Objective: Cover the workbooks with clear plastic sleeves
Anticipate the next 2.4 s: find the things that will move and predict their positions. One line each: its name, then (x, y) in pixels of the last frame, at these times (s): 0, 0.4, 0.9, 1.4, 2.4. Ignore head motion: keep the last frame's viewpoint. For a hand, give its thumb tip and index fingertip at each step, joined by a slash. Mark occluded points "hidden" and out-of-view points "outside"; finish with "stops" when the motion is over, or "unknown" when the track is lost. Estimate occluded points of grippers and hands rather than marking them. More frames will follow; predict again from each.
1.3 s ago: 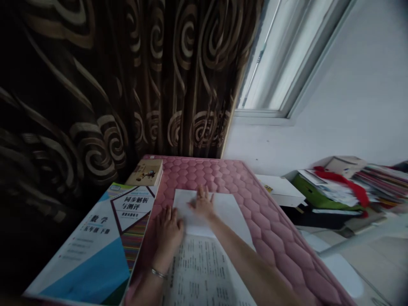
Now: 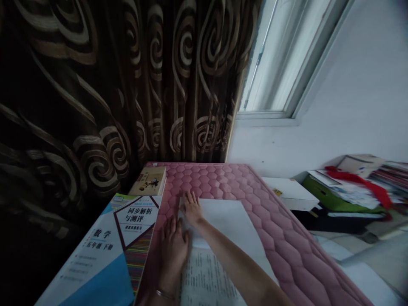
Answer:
left hand: (183, 232)/(180, 220) (188, 231)/(186, 219) (253, 241)/(249, 225) (254, 242)/(251, 225) (245, 238)/(236, 221)
right hand: (181, 206)/(184, 195) (240, 232)/(237, 221) (248, 219)/(251, 218) (241, 205)/(247, 206) (250, 221)/(256, 226)

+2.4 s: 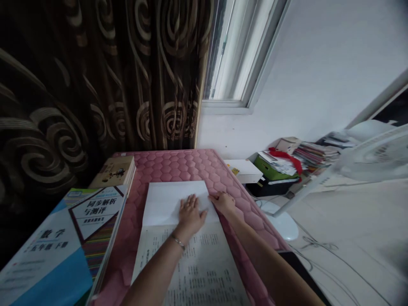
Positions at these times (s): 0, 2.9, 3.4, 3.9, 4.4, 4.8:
brown and white Chinese workbook: (182, 229) (194, 244) (197, 243) (175, 248) (172, 246) (174, 245)
left hand: (205, 210)/(199, 198) (132, 247)/(139, 246) (138, 247)/(143, 236) (143, 243)/(147, 238) (139, 244)/(144, 236) (145, 278)/(150, 250)
right hand: (210, 196)/(215, 200) (236, 223)/(245, 228) (242, 214)/(235, 214) (190, 244)/(179, 230) (165, 275)/(162, 249) (153, 267)/(147, 244)

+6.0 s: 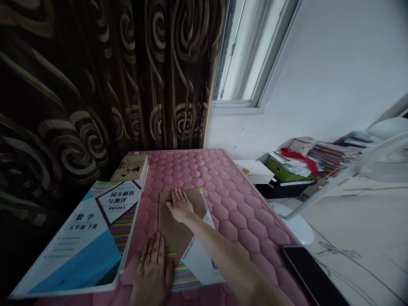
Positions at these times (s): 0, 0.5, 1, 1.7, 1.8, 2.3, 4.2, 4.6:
brown and white Chinese workbook: (187, 234) (187, 234) (192, 225) (196, 209) (196, 209) (196, 209) (186, 216) (188, 217)
left hand: (167, 261)/(164, 237) (161, 253)/(161, 237) (165, 219)/(164, 214) (186, 240)/(189, 224) (184, 241)/(185, 223) (174, 244)/(176, 225) (206, 227)/(205, 220) (188, 232)/(189, 216)
right hand: (171, 200)/(175, 191) (206, 217)/(206, 205) (214, 207)/(211, 199) (197, 234)/(196, 218) (203, 239)/(201, 222) (193, 257)/(190, 236) unknown

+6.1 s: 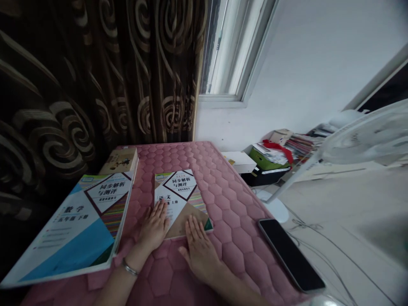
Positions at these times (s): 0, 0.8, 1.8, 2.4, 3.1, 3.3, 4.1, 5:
brown and white Chinese workbook: (179, 200) (179, 200) (179, 201) (181, 192) (181, 189) stops
left hand: (167, 218)/(167, 204) (170, 201)/(167, 189) (155, 192)/(154, 187) (154, 193)/(153, 188) (161, 191)/(159, 193) (160, 192)/(159, 190) (170, 218)/(173, 215) (155, 219)/(162, 209)
right hand: (179, 247)/(184, 223) (182, 198)/(188, 189) (195, 184)/(195, 180) (202, 189)/(199, 190) unknown

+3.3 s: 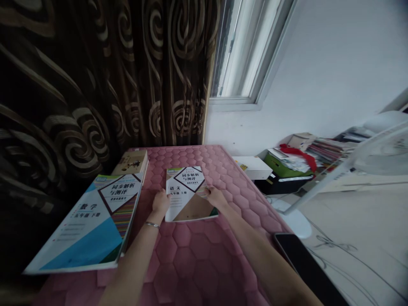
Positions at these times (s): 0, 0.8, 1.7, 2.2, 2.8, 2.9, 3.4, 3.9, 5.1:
left hand: (168, 195)/(167, 193) (178, 223)/(180, 219) (163, 222)/(169, 213) (176, 226)/(180, 219) (177, 222)/(182, 213) (172, 222)/(177, 212) (165, 223)/(169, 208) (164, 215)/(167, 208) (158, 202)/(163, 201)
right hand: (206, 190)/(206, 193) (184, 222)/(183, 220) (216, 219)/(211, 215) (207, 226)/(204, 218) (192, 220)/(190, 218) (198, 219)/(196, 218) (215, 218)/(210, 215) (213, 214)/(210, 217) (203, 176)/(205, 174)

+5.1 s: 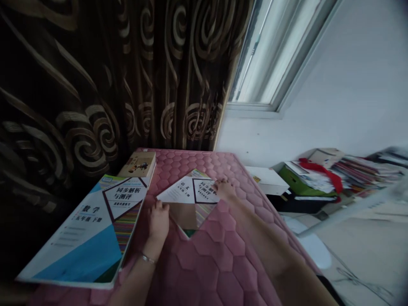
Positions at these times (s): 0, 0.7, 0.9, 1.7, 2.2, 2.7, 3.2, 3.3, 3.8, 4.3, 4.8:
brown and white Chinese workbook: (190, 199) (201, 202) stops
left hand: (163, 210)/(168, 210) (165, 207)/(170, 205) (168, 216)/(170, 210) (166, 218)/(169, 211) (187, 221)/(190, 220) (165, 218)/(167, 215) (163, 218)/(167, 216) (162, 218)/(166, 217) (187, 222)/(191, 218) (166, 217)/(171, 214) (159, 217)/(170, 215)
right hand: (213, 185)/(215, 183) (235, 213)/(231, 211) (238, 216)/(233, 213) (240, 222)/(233, 215) (193, 223)/(193, 220) (231, 225)/(228, 224) (237, 225)/(229, 223) (237, 225)/(230, 223) (195, 223)/(197, 220) (225, 224)/(220, 219) (242, 227)/(229, 220)

